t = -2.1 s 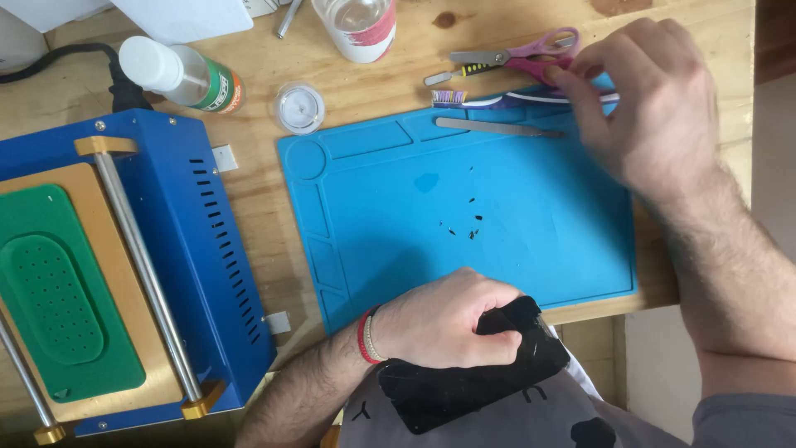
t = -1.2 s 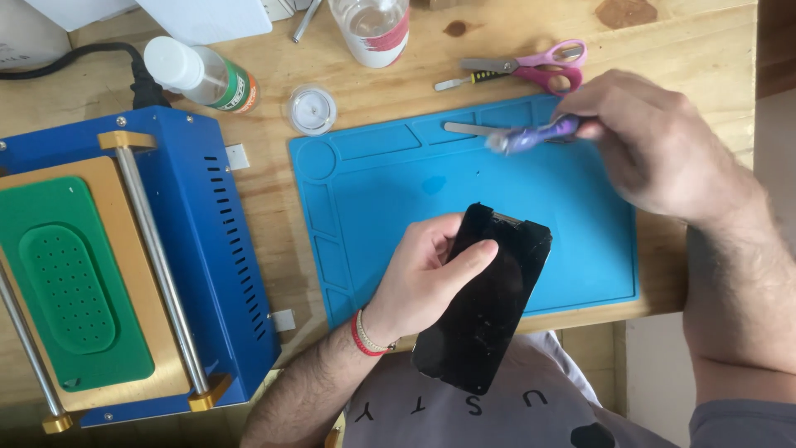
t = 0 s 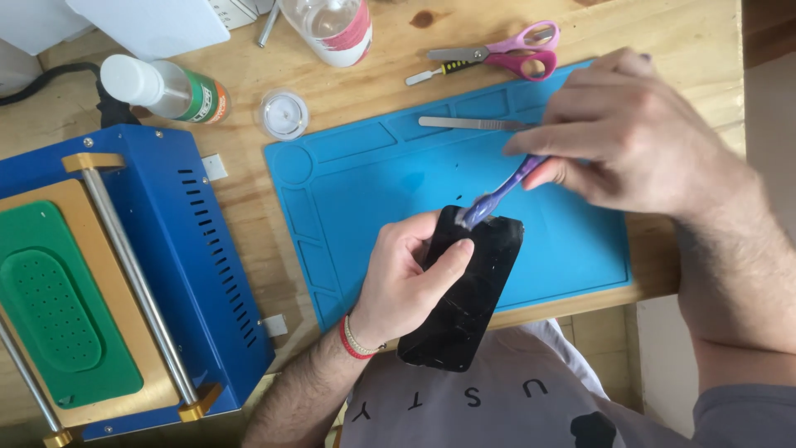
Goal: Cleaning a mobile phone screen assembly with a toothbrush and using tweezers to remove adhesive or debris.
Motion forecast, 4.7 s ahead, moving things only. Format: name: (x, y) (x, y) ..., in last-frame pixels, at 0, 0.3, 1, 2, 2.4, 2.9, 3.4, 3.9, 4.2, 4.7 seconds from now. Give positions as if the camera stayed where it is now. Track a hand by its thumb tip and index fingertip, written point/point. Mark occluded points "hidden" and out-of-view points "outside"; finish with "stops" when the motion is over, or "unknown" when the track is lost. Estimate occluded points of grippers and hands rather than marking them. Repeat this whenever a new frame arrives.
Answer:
black phone screen assembly: (463, 290) (458, 282) (441, 270) (449, 276) (454, 297) (456, 305) (459, 300) (461, 299) (459, 299) (457, 292)
purple toothbrush: (537, 159) (572, 107) (528, 161) (518, 170) (552, 159) (570, 112) (552, 154) (572, 131) (565, 113) (518, 158)
left hand: (473, 242)/(454, 264) (455, 234)/(467, 231) (429, 214)/(420, 243) (441, 222)/(450, 218) (458, 240)/(454, 258) (463, 255)/(435, 277) (471, 256)/(488, 245) (470, 254)/(477, 265) (471, 254)/(481, 259) (466, 239)/(453, 259)
right hand: (528, 178)/(511, 149) (548, 128)/(547, 95) (550, 154)/(512, 154) (533, 162)/(486, 167) (579, 140)/(535, 161) (572, 89)/(547, 116) (574, 120)/(529, 172) (595, 89)/(550, 138) (567, 88)/(537, 125) (543, 132)/(496, 167)

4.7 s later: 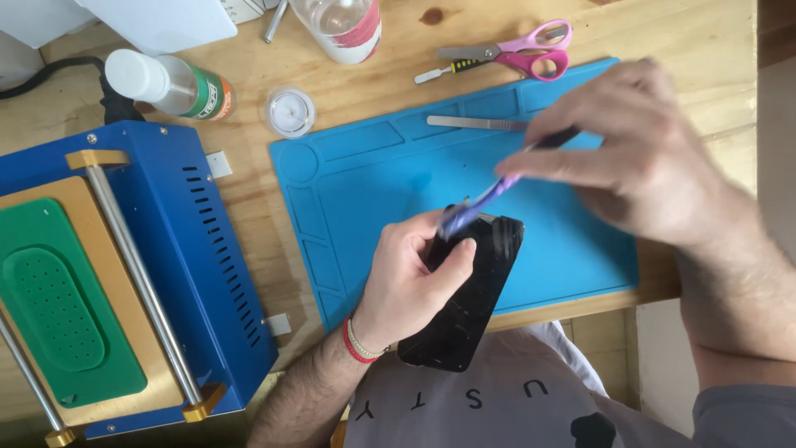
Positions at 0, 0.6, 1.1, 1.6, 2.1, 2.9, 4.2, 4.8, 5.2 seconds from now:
black phone screen assembly: (465, 294) (463, 293) (462, 293) (462, 295) (470, 309) (464, 291) (455, 296) (452, 293) (415, 266)
purple toothbrush: (529, 159) (543, 148) (559, 138) (565, 112) (551, 161) (584, 99) (575, 114) (575, 116) (610, 136)
left hand: (474, 240)/(461, 260) (472, 243)/(451, 268) (471, 241)/(445, 269) (474, 244)/(472, 260) (480, 263)/(466, 281) (470, 244)/(463, 262) (480, 258)/(471, 256) (476, 256)/(471, 243) (412, 224)/(409, 204)
right hand: (554, 133)/(507, 168) (556, 139)/(517, 168) (581, 118)/(536, 151) (573, 87)/(535, 125) (572, 170)/(527, 185) (589, 72)/(558, 102) (557, 130)/(547, 130) (568, 117)/(547, 110) (598, 174)/(570, 150)

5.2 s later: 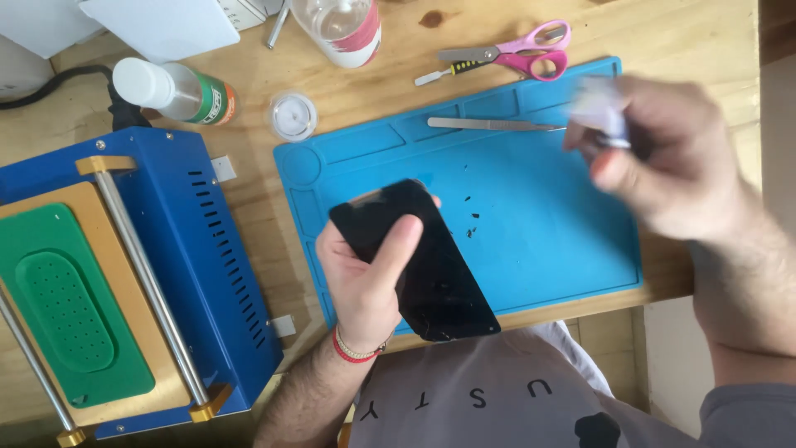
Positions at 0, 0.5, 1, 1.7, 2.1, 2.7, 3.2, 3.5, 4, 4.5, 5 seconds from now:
black phone screen assembly: (417, 263) (434, 215) (502, 285) (488, 272) (488, 276) (455, 285) (451, 284) (452, 283) (457, 292) (453, 284) (455, 285)
purple toothbrush: (612, 131) (620, 155) (570, 187) (528, 216) (525, 215) (602, 124) (561, 144) (568, 129) (548, 187) (564, 165) (545, 177)
left hand: (413, 221)/(410, 200) (262, 278)/(336, 181) (512, 289)/(510, 268) (498, 252)/(504, 233) (497, 256)/(496, 238) (474, 231)/(477, 207) (464, 234)/(476, 225) (469, 237)/(483, 226) (482, 253)/(490, 236) (472, 235)/(478, 222) (477, 233)/(480, 223)
right hand: (600, 168)/(573, 145) (537, 190)/(529, 195) (529, 239)/(499, 196) (490, 218)/(475, 186) (486, 224)/(471, 185) (596, 143)/(556, 112) (550, 136)/(529, 148) (562, 111)/(540, 133) (537, 203)/(518, 212) (554, 187)/(563, 159) (542, 195)/(520, 188)

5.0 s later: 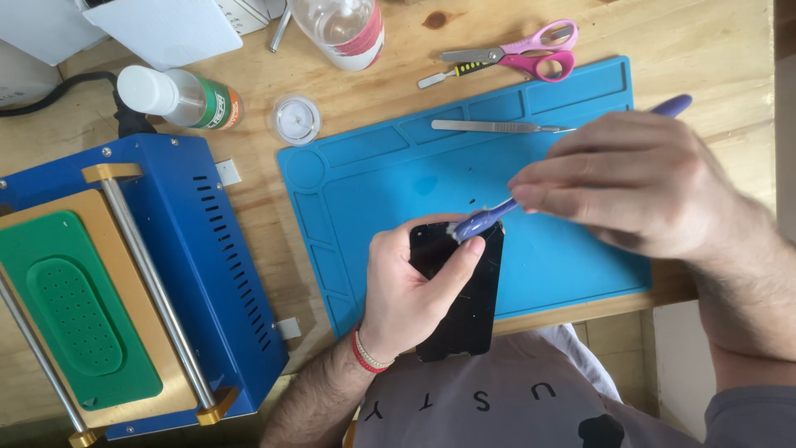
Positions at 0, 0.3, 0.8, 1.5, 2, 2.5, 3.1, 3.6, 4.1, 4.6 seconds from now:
black phone screen assembly: (458, 291) (463, 296) (421, 305) (395, 327) (415, 309) (389, 295) (440, 324) (420, 231) (380, 230) (372, 220)
purple toothbrush: (547, 184) (545, 186) (606, 143) (587, 131) (585, 73) (615, 79) stops
metal scalpel: (502, 127) (502, 127) (502, 127) (502, 127) (502, 127) (499, 141) (547, 258) (637, 152) (673, 171) (618, 172)
left hand: (479, 239)/(483, 229) (490, 247)/(483, 250) (411, 209)/(441, 249) (380, 234)/(452, 284) (365, 187)/(469, 208) (292, 210)/(392, 182) (427, 209)/(522, 243) (528, 292)/(518, 220) (457, 245)/(455, 230) (433, 234)/(434, 214)
right hand: (545, 202)/(522, 194) (541, 191)/(520, 191) (546, 151)/(545, 156) (537, 169)/(530, 118) (560, 81)/(560, 23) (514, 127)/(524, 130) (496, 284)/(525, 255) (520, 224)/(610, 203) (660, 131)/(582, 202) (558, 190)/(511, 169)

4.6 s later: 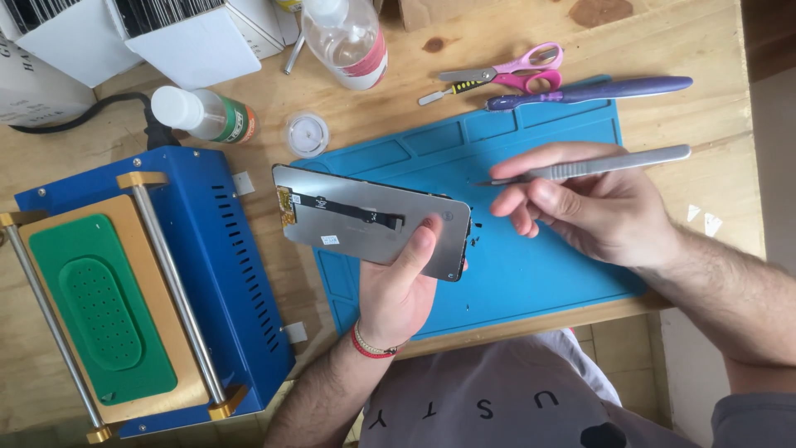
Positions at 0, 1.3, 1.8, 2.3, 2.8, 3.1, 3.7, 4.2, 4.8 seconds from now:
black phone screen assembly: (372, 221) (384, 237) (395, 225) (388, 222) (386, 220) (383, 221) (384, 219) (379, 217) (377, 217)
metal scalpel: (585, 167) (618, 189) (607, 173) (592, 168) (591, 174) (592, 174) (595, 168) (597, 149) (590, 179)
left hand: (428, 235)/(430, 217) (467, 244)/(472, 235) (443, 230)/(424, 196) (456, 218)/(467, 209) (453, 217)/(469, 218) (452, 218)/(462, 219) (450, 222)/(451, 207) (443, 221)/(430, 193) (442, 221)/(434, 206)
right hand: (541, 190)/(499, 173) (512, 218)/(533, 205) (507, 203)/(522, 193) (498, 204)/(514, 196) (499, 213)/(514, 203) (498, 213)/(514, 203) (504, 209)/(518, 200) (515, 190)/(505, 195) (500, 215)/(504, 205)

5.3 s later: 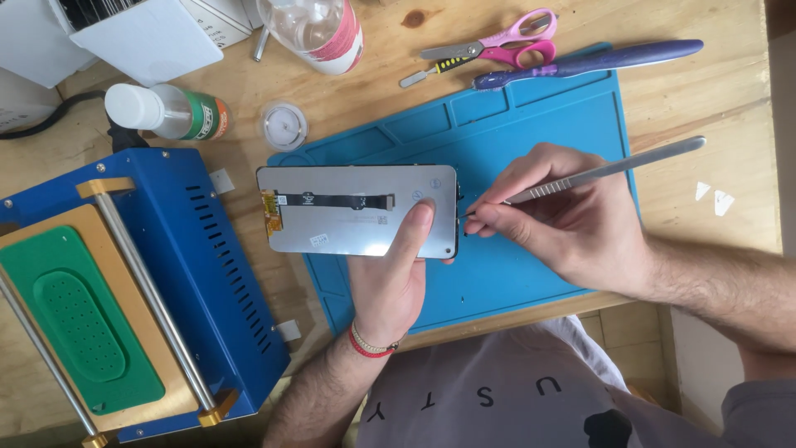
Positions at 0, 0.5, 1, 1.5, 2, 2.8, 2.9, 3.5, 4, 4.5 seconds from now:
black phone screen assembly: (358, 210) (355, 212) (344, 224) (358, 214) (348, 219) (354, 216) (353, 216) (347, 216) stops
metal scalpel: (581, 178) (558, 196) (560, 187) (576, 180) (574, 182) (585, 186) (586, 188) (578, 189) (579, 186) (547, 219)
left hand: (428, 210)/(419, 198) (424, 210)/(414, 204) (426, 224)/(423, 214) (437, 219)/(436, 217) (433, 218)/(432, 210) (433, 222)/(441, 214) (432, 223)/(440, 216) (431, 220)/(436, 217) (429, 221)/(434, 217) (423, 218)/(427, 239)
right hand: (481, 222)/(487, 211) (470, 235)/(476, 228) (477, 237)/(477, 222) (487, 217)/(487, 207) (481, 217)/(494, 205) (480, 219)/(491, 206) (482, 222)/(495, 209) (476, 228)/(487, 216) (475, 226)/(486, 213) (464, 256)/(471, 249)

